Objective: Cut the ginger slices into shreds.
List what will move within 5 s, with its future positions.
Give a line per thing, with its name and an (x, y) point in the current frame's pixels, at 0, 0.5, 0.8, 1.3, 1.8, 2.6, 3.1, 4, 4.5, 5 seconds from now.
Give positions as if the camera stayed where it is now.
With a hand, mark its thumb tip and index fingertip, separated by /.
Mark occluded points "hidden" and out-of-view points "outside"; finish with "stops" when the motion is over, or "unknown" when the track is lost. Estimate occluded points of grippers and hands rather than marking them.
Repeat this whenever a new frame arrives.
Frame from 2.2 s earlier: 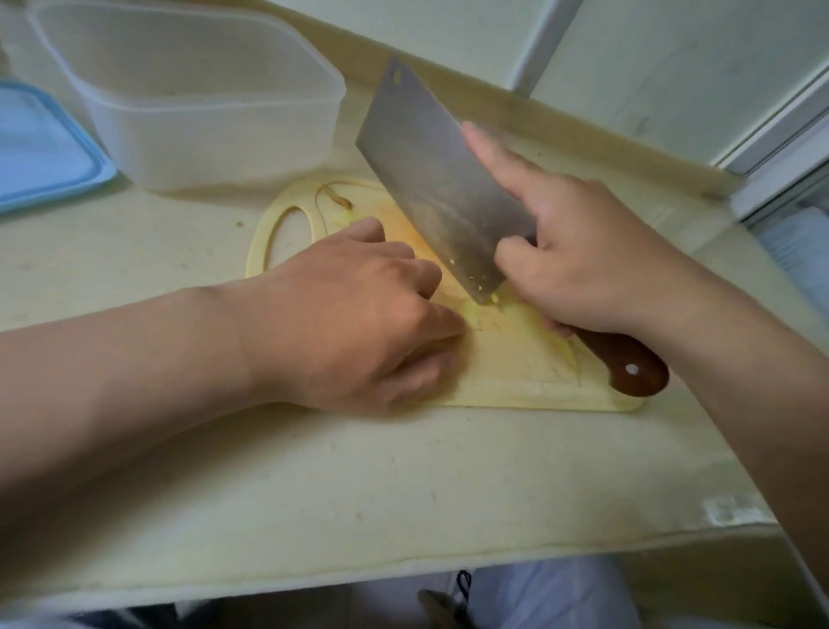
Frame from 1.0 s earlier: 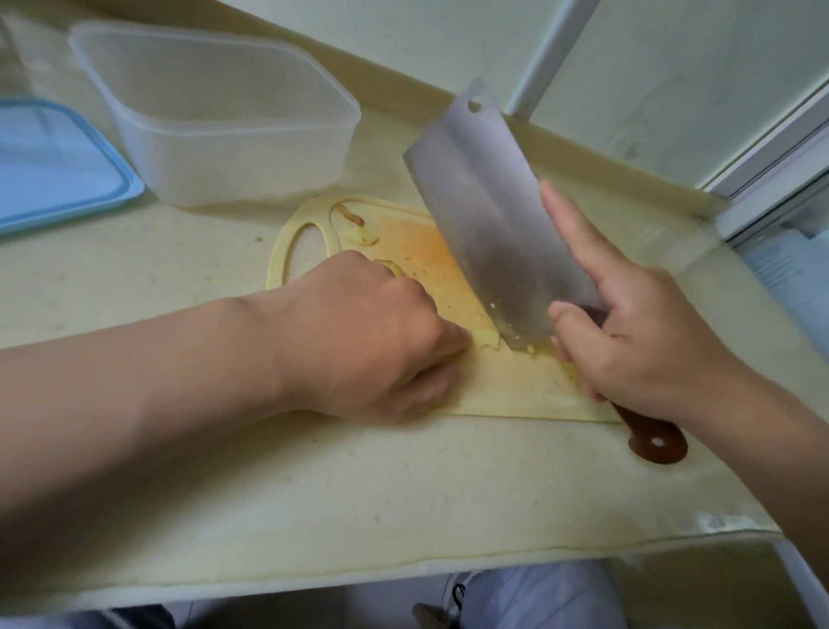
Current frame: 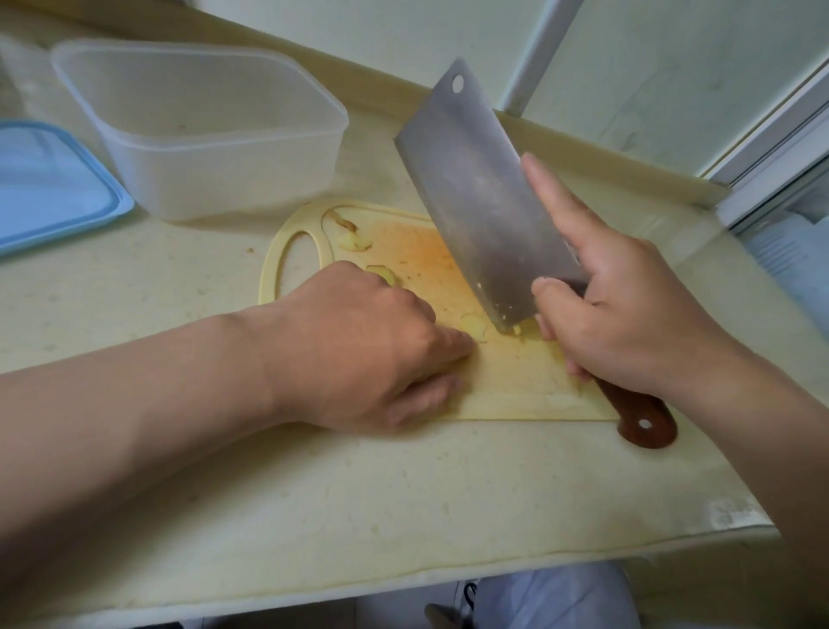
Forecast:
cleaver with wooden handle: (512, 233) (479, 254) (521, 261) (478, 240) (465, 236) (497, 283) (487, 272) (500, 287) (512, 277) (487, 278)
left hand: (467, 387)/(484, 342) (468, 385)/(486, 338) (466, 389)/(484, 338) (470, 388)/(482, 341) (468, 392)/(484, 341) (466, 390)/(483, 339) (466, 391)/(486, 340) (461, 380)/(466, 341) (466, 376)/(463, 342) (457, 369)/(448, 343)
right hand: (544, 281)/(517, 141) (517, 277)/(457, 162) (554, 310)/(536, 171) (525, 285)/(486, 157) (513, 273)/(468, 145) (543, 317)/(477, 209) (537, 317)/(481, 202) (550, 304)/(480, 189) (550, 295)/(462, 181) (523, 306)/(461, 183)

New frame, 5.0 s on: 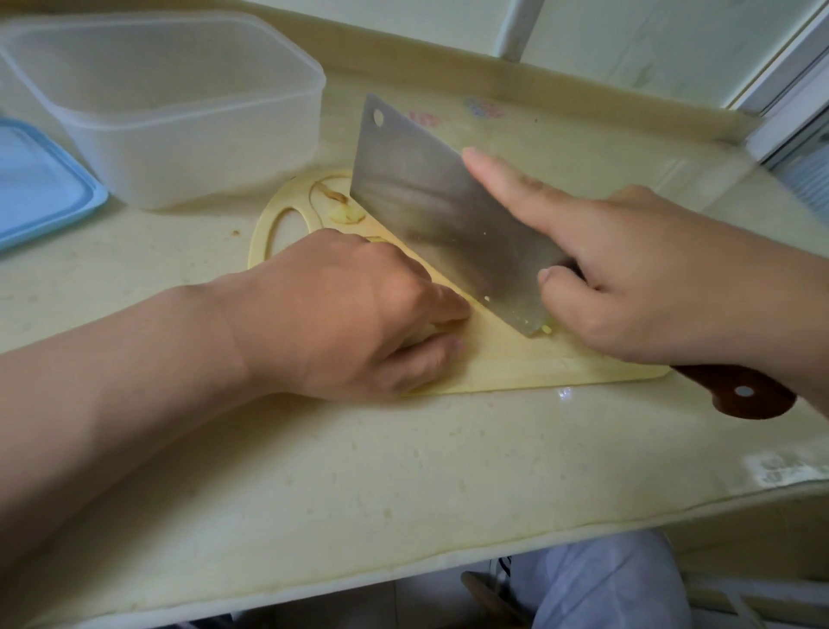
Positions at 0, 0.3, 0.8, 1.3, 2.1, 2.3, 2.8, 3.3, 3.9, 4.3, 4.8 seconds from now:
cleaver with wooden handle: (490, 236) (461, 204) (504, 228) (532, 149) (508, 184) (522, 175) (533, 171) (527, 172) (525, 179) (520, 184) (558, 189)
round ginger end piece with brown skin: (376, 245) (376, 245) (376, 245) (383, 240) (341, 169) (344, 185) (346, 210) (348, 213) (350, 218) stops
left hand: (463, 338)/(455, 313) (431, 299)/(407, 300) (344, 187)/(339, 190) (385, 264)/(379, 240) (330, 163)/(346, 158) (332, 178)/(335, 194) (378, 208)/(360, 215) (351, 195)/(377, 182) (334, 150)/(360, 134) (313, 174)/(335, 127) (440, 257)/(459, 225)
right hand: (533, 263)/(450, 129) (513, 232)/(447, 88) (540, 256)/(499, 115) (549, 181)/(525, 37) (526, 224)/(503, 86) (535, 220)/(516, 70) (548, 218)/(535, 69) (547, 218)/(536, 65) (549, 216)/(536, 67) (549, 217)/(527, 70) (601, 220)/(571, 59)

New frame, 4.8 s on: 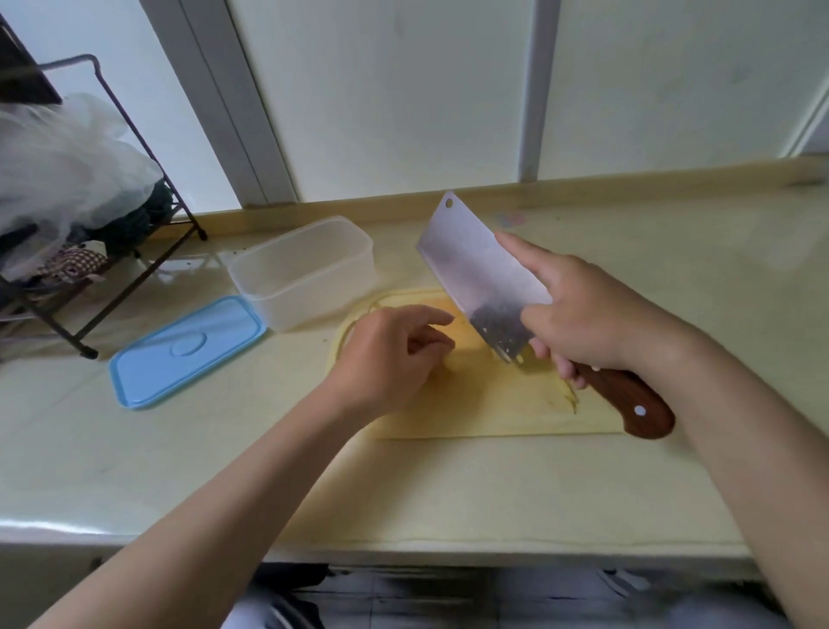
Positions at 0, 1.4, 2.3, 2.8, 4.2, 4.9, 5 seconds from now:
cleaver with wooden handle: (500, 293) (446, 330) (435, 314) (440, 330) (434, 307) (460, 337) (487, 329)
left hand: (436, 344)/(449, 321) (422, 378)/(431, 375) (420, 379)/(435, 369) (418, 377)/(434, 372) (419, 383)/(439, 368) (388, 372)/(384, 373) (389, 372)/(385, 375)
right hand: (537, 309)/(490, 218) (474, 339)/(416, 258) (469, 332)/(419, 246) (476, 346)/(419, 264) (468, 336)/(428, 243) (487, 354)/(454, 274) (516, 342)/(484, 263)

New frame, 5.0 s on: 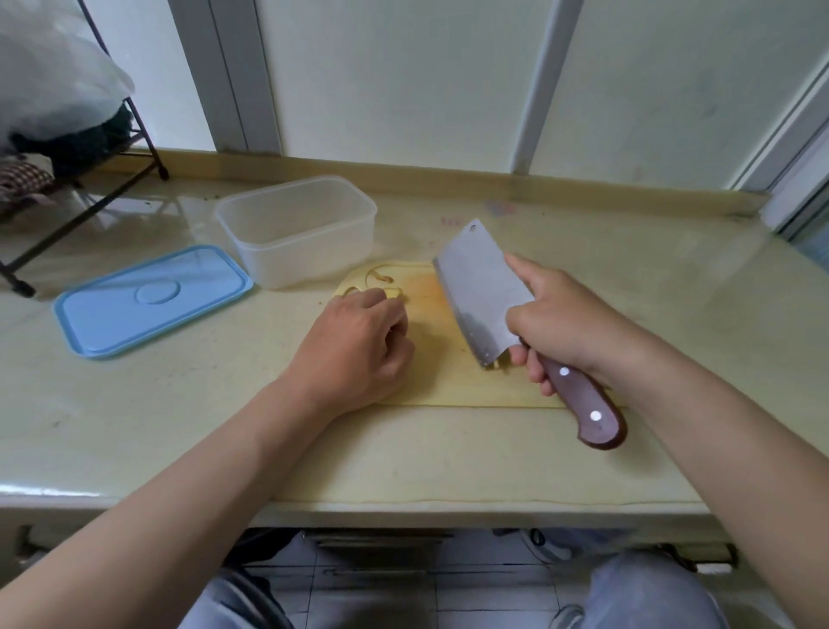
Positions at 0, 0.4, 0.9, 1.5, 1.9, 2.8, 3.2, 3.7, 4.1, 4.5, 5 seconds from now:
cleaver with wooden handle: (495, 306) (553, 299) (531, 304) (470, 288) (472, 282) (473, 281) (496, 254) (510, 255) (540, 238) (587, 258) (599, 329)
left hand: (400, 339)/(391, 342) (401, 338)/(394, 344) (378, 319)/(379, 310) (391, 307)/(389, 272) (379, 283)/(385, 281) (379, 302)/(380, 290) (399, 258)/(409, 255) (446, 247)/(489, 272) (474, 256)/(472, 272) (474, 239)/(486, 227) (605, 319)/(580, 206)
right hand: (525, 320)/(496, 242) (586, 315)/(551, 244) (558, 322)/(516, 247) (504, 297)/(462, 224) (503, 298)/(465, 217) (503, 299)/(468, 218) (519, 277)/(502, 196) (533, 277)/(517, 211) (565, 261)/(552, 197) (622, 280)/(588, 214) (669, 337)/(666, 355)

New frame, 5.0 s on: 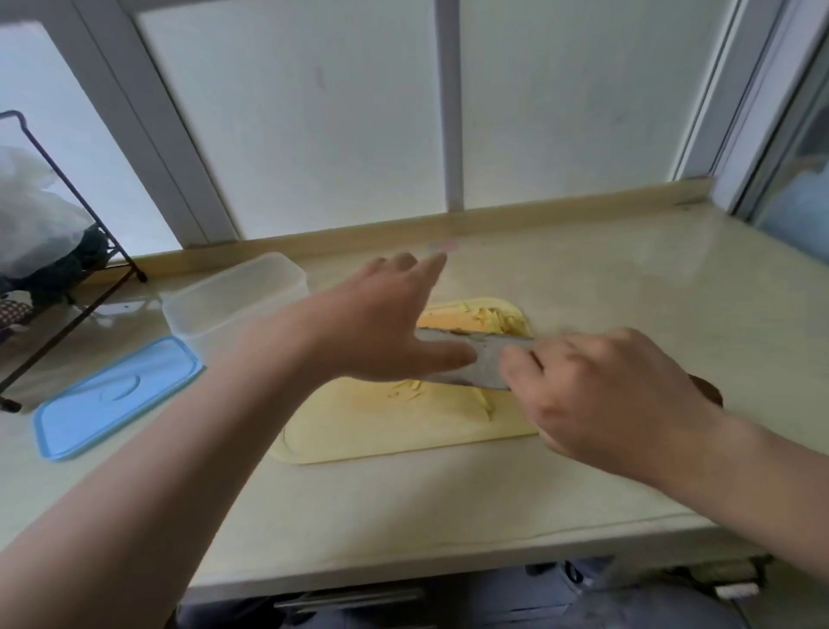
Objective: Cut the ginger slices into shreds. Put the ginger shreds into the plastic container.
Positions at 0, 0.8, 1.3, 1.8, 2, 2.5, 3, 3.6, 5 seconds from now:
cleaver with wooden handle: (482, 361) (496, 385) (512, 386) (624, 329) (617, 347) (591, 349) (580, 345) (548, 366) (515, 357)
pile of ginger shreds: (487, 324) (487, 324) (487, 324) (487, 324) (487, 324) (487, 324) (487, 324) (498, 340) (490, 310)
left hand: (474, 352)/(450, 247) (481, 328)/(442, 287) (443, 270)/(423, 288) (443, 273)/(442, 298) (462, 324)/(447, 305) (458, 361)/(433, 318) (456, 360)/(431, 317) (519, 330)/(485, 295) (504, 288)/(491, 315)
right hand: (547, 357)/(546, 376) (602, 384)/(583, 414) (623, 379)/(607, 414) (652, 359)/(640, 366) (642, 377)/(633, 379) (613, 374)/(613, 376) (603, 372)/(610, 371) (567, 397)/(568, 394) (527, 378)/(535, 375)

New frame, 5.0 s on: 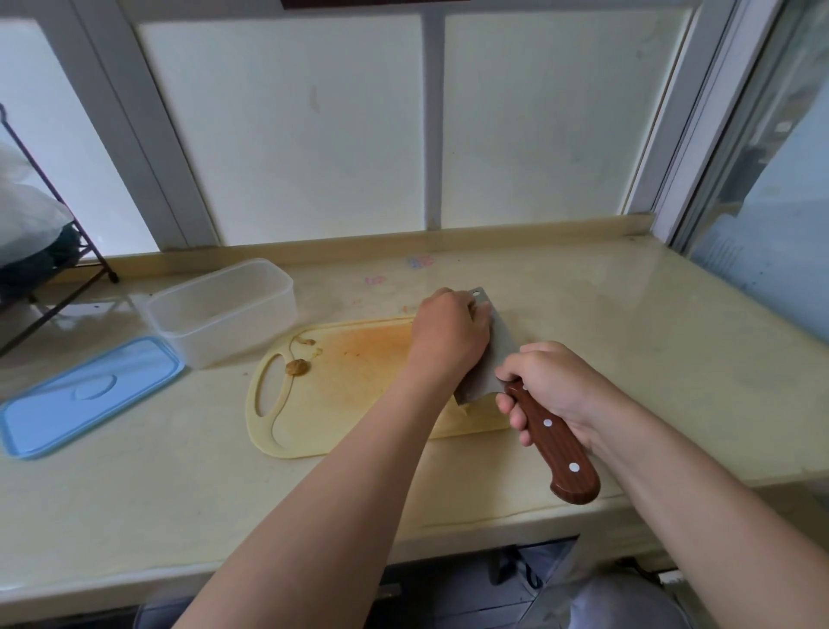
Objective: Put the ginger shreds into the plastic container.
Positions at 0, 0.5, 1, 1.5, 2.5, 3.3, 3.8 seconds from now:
cleaver with wooden handle: (491, 359) (414, 357) (241, 313) (232, 302) (418, 278) (516, 325) (497, 341)
pile of ginger shreds: (469, 318) (403, 320) (259, 284) (247, 298) (228, 323) stops
left hand: (480, 299)/(468, 324) (407, 300)/(405, 319) (260, 259)/(263, 271) (218, 270)/(232, 279) (300, 249)/(317, 254) (407, 322)/(418, 305) (392, 322)/(404, 296)
right hand: (501, 378)/(509, 375) (422, 377)/(423, 376) (253, 329)/(247, 324) (253, 321)/(246, 319) (436, 297)/(434, 308) (541, 340)/(547, 338) (530, 349)/(537, 351)

